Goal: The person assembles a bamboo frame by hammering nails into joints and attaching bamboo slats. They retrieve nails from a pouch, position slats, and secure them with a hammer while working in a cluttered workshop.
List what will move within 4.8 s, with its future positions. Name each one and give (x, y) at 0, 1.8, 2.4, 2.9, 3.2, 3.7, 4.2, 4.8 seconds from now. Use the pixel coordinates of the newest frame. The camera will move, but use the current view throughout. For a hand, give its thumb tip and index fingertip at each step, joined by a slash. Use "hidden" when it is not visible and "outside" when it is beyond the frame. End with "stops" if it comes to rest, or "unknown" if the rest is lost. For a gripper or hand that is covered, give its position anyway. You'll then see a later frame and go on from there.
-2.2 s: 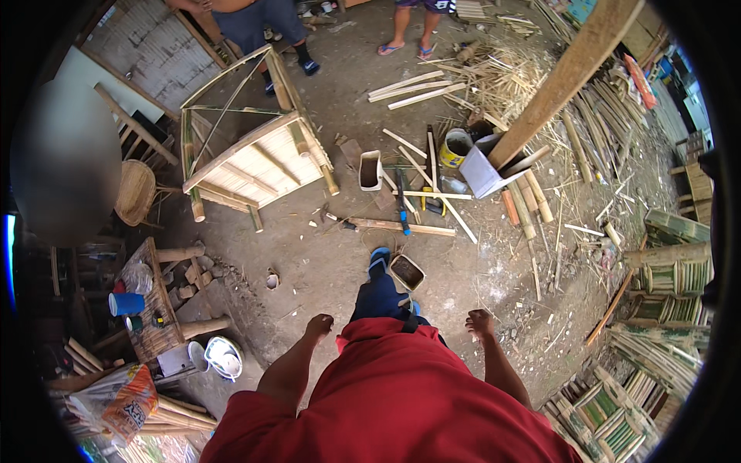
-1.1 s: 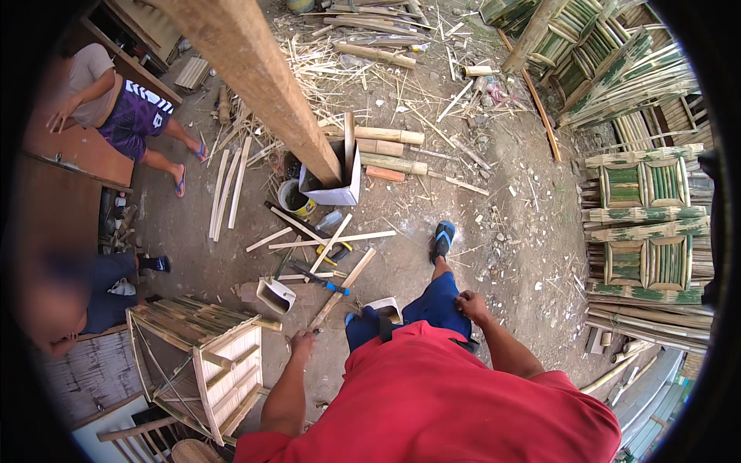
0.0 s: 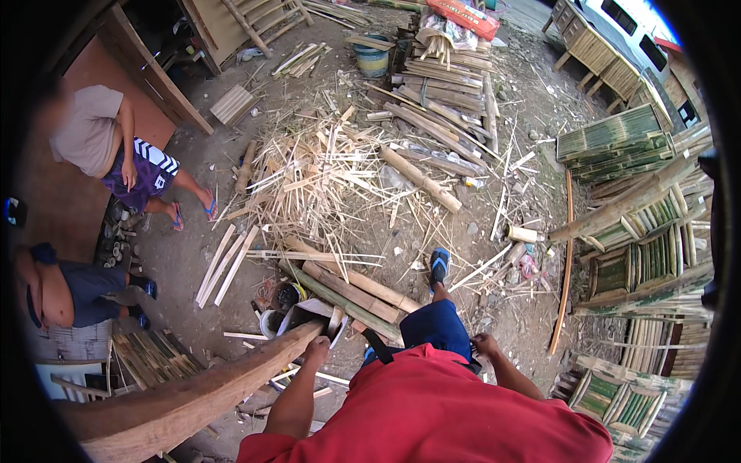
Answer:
bundle of split bamboo slats: (301, 60) (301, 60) (301, 60) (301, 61) (301, 61) (308, 58) (308, 57) (296, 29)
left hand: (327, 341)/(330, 342) (288, 70)/(289, 75) (282, 60)/(281, 63) (289, 70)/(281, 72) (290, 67)/(281, 69) (301, 65)/(294, 74) (305, 63)/(306, 70) (299, 20)/(298, 31)
right hand: (471, 338)/(472, 339) (318, 17)/(321, 19) (317, 62)/(321, 64) (308, 63)/(316, 66) (312, 61)/(316, 69) (308, 59)/(315, 70) (310, 58)/(310, 67) (302, 26)/(305, 31)

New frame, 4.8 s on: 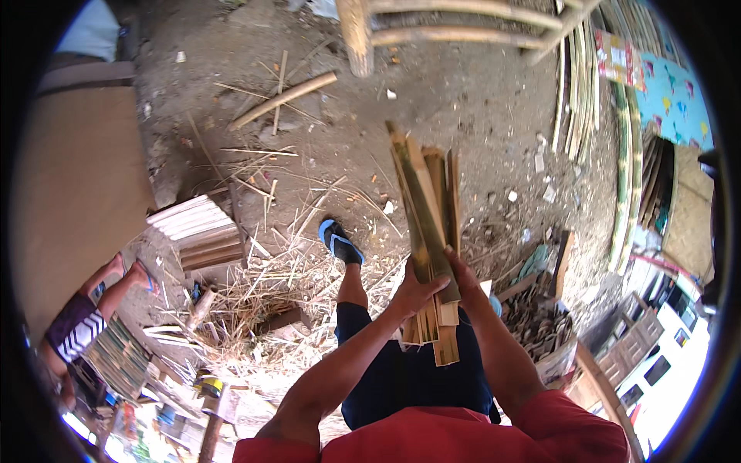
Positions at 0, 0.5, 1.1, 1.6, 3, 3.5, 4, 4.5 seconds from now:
bundle of split bamboo slats: (428, 237) (400, 308) (376, 333) (327, 453) outside outside (208, 455) (169, 439)
left hand: (447, 280)/(419, 254) (414, 320)/(412, 311) (385, 359)/(392, 341) outside/(334, 456) outside outside outside/(210, 456) (171, 448)/(170, 441)
right hand: (448, 250)/(437, 251) (401, 294)/(403, 297) (380, 347)/(393, 335) (331, 461)/(336, 450) outside outside (209, 460)/(212, 456) (169, 444)/(173, 442)

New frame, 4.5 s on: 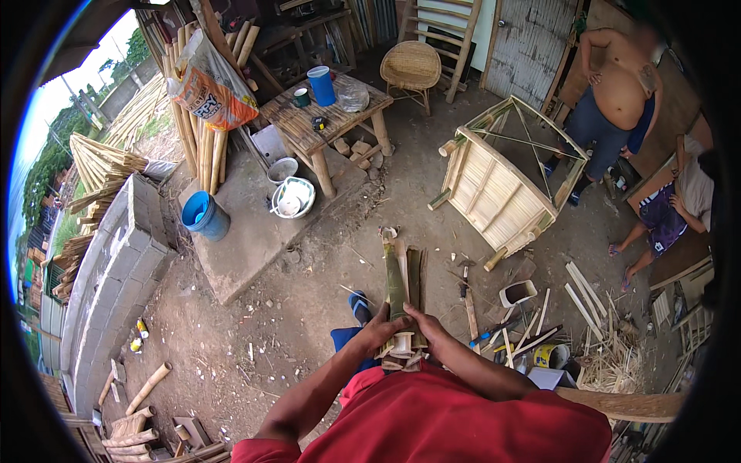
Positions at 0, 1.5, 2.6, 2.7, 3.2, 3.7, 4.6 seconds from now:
bundle of split bamboo slats: (403, 295) (366, 109) (358, 107) stops
white plastic nail container with cord: (518, 294) (518, 294) (518, 294) (518, 294) (518, 294) (518, 294) (447, 167)
left hand: (412, 314)/(398, 299) (343, 127)/(342, 117) (341, 125)/(339, 112) (340, 122)/(337, 110) (383, 138)/(391, 135) (446, 231)/(449, 232) (470, 176)/(484, 152)
right hand: (407, 300)/(399, 313) (346, 119)/(359, 124) (347, 116)/(359, 117) (353, 120)/(361, 123) (402, 161)/(403, 167) (486, 287)/(486, 297) (437, 181)/(443, 188)

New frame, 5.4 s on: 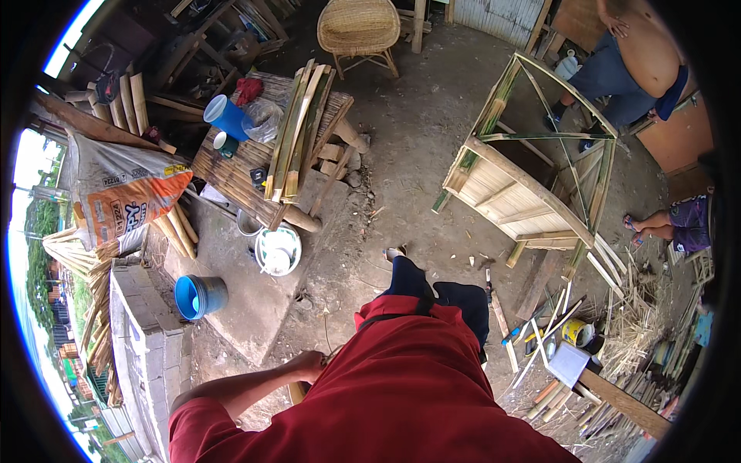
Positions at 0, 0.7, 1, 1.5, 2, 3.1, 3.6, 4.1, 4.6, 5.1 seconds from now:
white plastic nail container with cord: (299, 390) (311, 300) (357, 282) (333, 309) (329, 305) (370, 296) (370, 296) (369, 299) (391, 330) (364, 319)
left hand: (333, 367)/(323, 368) (359, 291)/(349, 281) (410, 313)/(406, 297) (410, 319)/(402, 312) (397, 302)/(389, 297) (440, 354)/(443, 351) (439, 358)/(445, 356) (443, 359)/(447, 356) (474, 367)/(474, 350) (467, 310)/(461, 304)
right hand: (448, 397)/(445, 399) (519, 376)/(513, 380) (465, 296)/(461, 296) (425, 311)/(423, 301) (406, 322)/(407, 321) (508, 357)/(497, 349) (468, 358)/(463, 355) (448, 364)/(436, 362) (482, 351)/(480, 352) (466, 305)/(466, 307)

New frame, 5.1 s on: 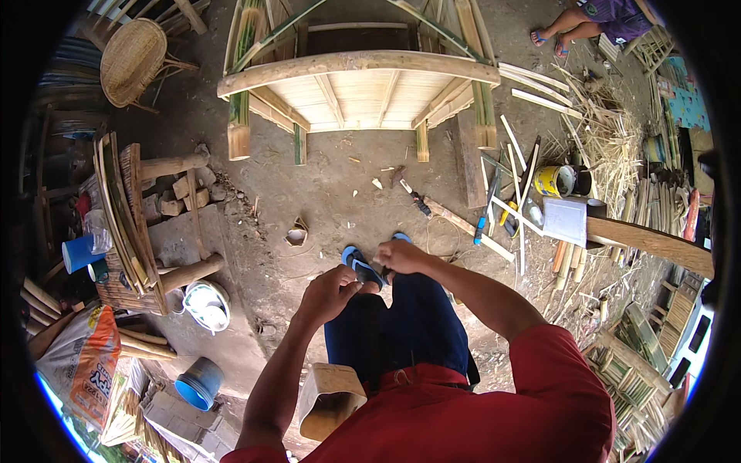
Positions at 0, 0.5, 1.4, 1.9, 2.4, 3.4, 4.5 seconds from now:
green bamboo slat: (99, 236) (99, 236) (99, 236) (96, 227) (95, 223) (183, 22) outside
claw hammer: (411, 193) (405, 189) (310, 263) (154, 243) (137, 200) (264, 109) (221, 119)
left hand: (360, 284)/(352, 278) (364, 239)/(360, 234) (204, 280)/(206, 273) (128, 248)/(126, 246) (124, 248)/(121, 251) (166, 36)/(184, 16) outside
right hand: (376, 259)/(381, 259) (402, 199)/(408, 186) (305, 274)/(319, 259) (152, 252)/(164, 243) (137, 208)/(147, 203) (280, 84)/(304, 92) (244, 112)/(251, 128)

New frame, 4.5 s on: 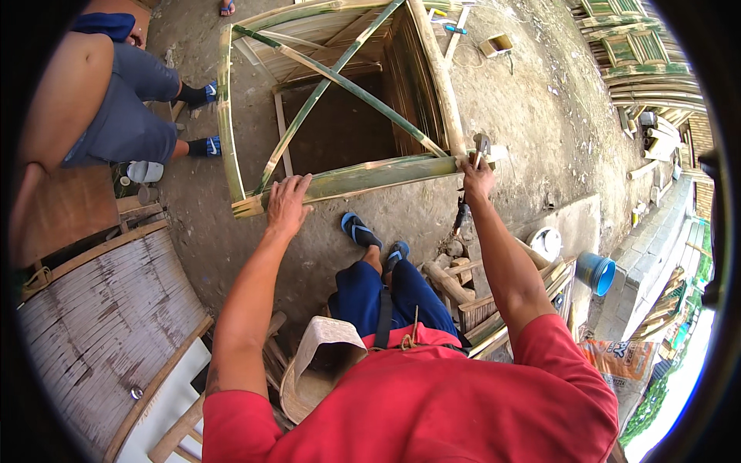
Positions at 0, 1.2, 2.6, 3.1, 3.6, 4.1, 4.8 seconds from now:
green bamboo slat: (353, 181) (337, 202) (350, 170) (353, 170) (348, 173) (351, 171) (349, 166)
claw hammer: (474, 176) (405, 266) (254, 216) (257, 224) (256, 206) (261, 209) (376, 251)
left hand: (310, 204)/(311, 177) (357, 380)/(358, 370) (244, 204)/(242, 202) (258, 201)/(239, 206) (255, 202)/(230, 209) (259, 201)/(229, 208) (361, 354)/(360, 344)
right hand: (462, 161)/(471, 156) (393, 275)/(393, 268) (269, 227)/(272, 219) (268, 244)/(260, 228) (272, 221)/(274, 209) (273, 216)/(285, 211) (385, 272)/(394, 266)

